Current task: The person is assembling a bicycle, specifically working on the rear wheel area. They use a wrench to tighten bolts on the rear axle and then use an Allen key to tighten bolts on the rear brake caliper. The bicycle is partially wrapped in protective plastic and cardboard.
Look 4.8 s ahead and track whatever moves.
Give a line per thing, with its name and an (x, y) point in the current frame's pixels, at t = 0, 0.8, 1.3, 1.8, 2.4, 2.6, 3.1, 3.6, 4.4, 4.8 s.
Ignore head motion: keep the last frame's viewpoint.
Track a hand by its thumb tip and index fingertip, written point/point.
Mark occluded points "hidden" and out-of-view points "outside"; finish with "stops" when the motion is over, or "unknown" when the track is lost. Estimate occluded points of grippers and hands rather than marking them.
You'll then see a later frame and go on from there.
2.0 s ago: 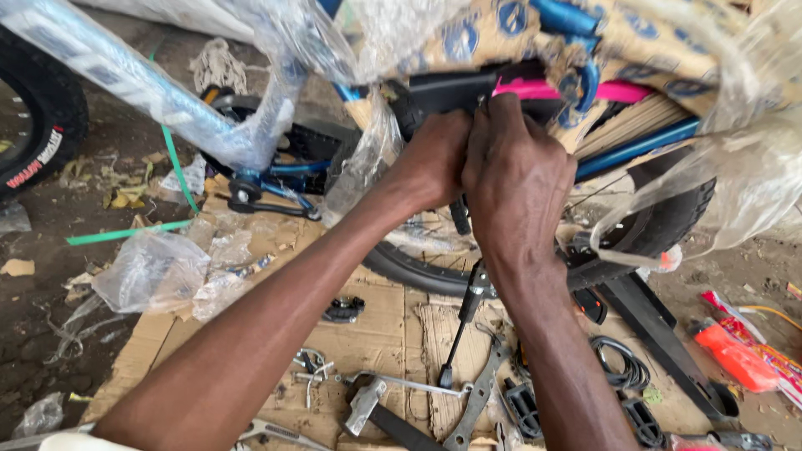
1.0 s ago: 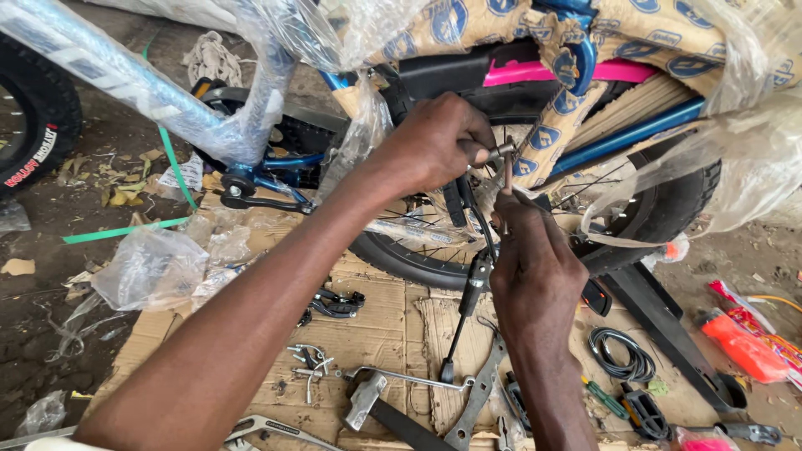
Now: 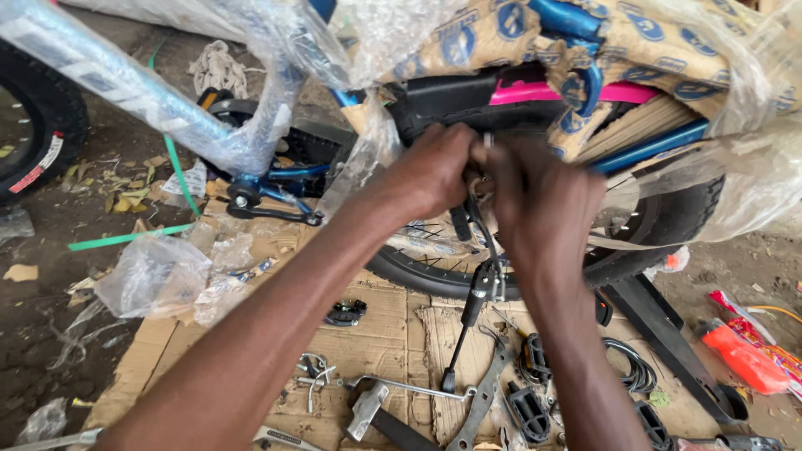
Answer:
small T-handle socket wrench: (487, 144) (468, 122) (512, 169) (512, 171) (501, 170) (497, 168) (499, 170) (500, 175) (503, 187) (386, 294)
left hand: (458, 178)/(473, 165) (474, 163)/(469, 171) (491, 168)/(493, 156) (489, 168)/(495, 160) (459, 189)/(488, 172) (466, 206)/(481, 183) (487, 177)/(497, 170) (490, 159)/(476, 172) (486, 185)/(499, 152) (442, 262)/(448, 252)
right hand: (500, 150)/(495, 160) (474, 123)/(483, 118) (508, 235)/(510, 223) (512, 234)/(509, 206) (507, 202)/(499, 179) (512, 190)/(508, 174) (524, 170)/(503, 174) (486, 113)/(497, 131) (552, 211)/(540, 202) (454, 356)/(446, 350)

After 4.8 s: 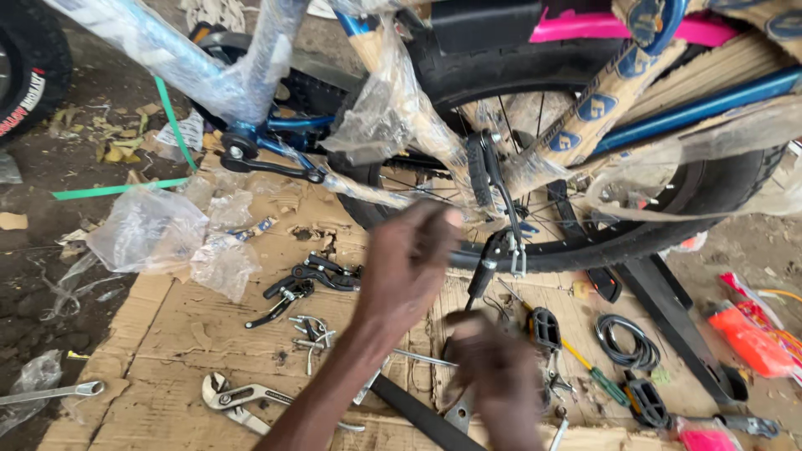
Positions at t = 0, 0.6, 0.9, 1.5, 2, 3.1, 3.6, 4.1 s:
small T-handle socket wrench: (396, 257) (291, 342) stops
long silver offset ring wrench: (416, 357) (416, 357) (411, 359) (553, 288) (565, 251) (558, 273) (547, 277) (523, 284)
black pivoting bracket with silver clamp: (495, 185) (495, 179) (493, 182) (467, 153) (438, 91) (446, 123) (455, 126) (451, 116)
left hand: (456, 227)/(462, 217) (499, 220)/(501, 214) (505, 221)/(511, 209) (484, 185)/(458, 182) (422, 66)/(309, 28) (429, 116)/(414, 165) (422, 105)/(413, 156) (421, 87)/(401, 169)
right hand: (462, 325)/(453, 319) (470, 355)/(456, 343) (413, 371)/(415, 351) (577, 305)/(571, 303) (603, 273)/(591, 252) (606, 302)/(624, 308) (567, 306)/(581, 304) (525, 299)/(524, 295)

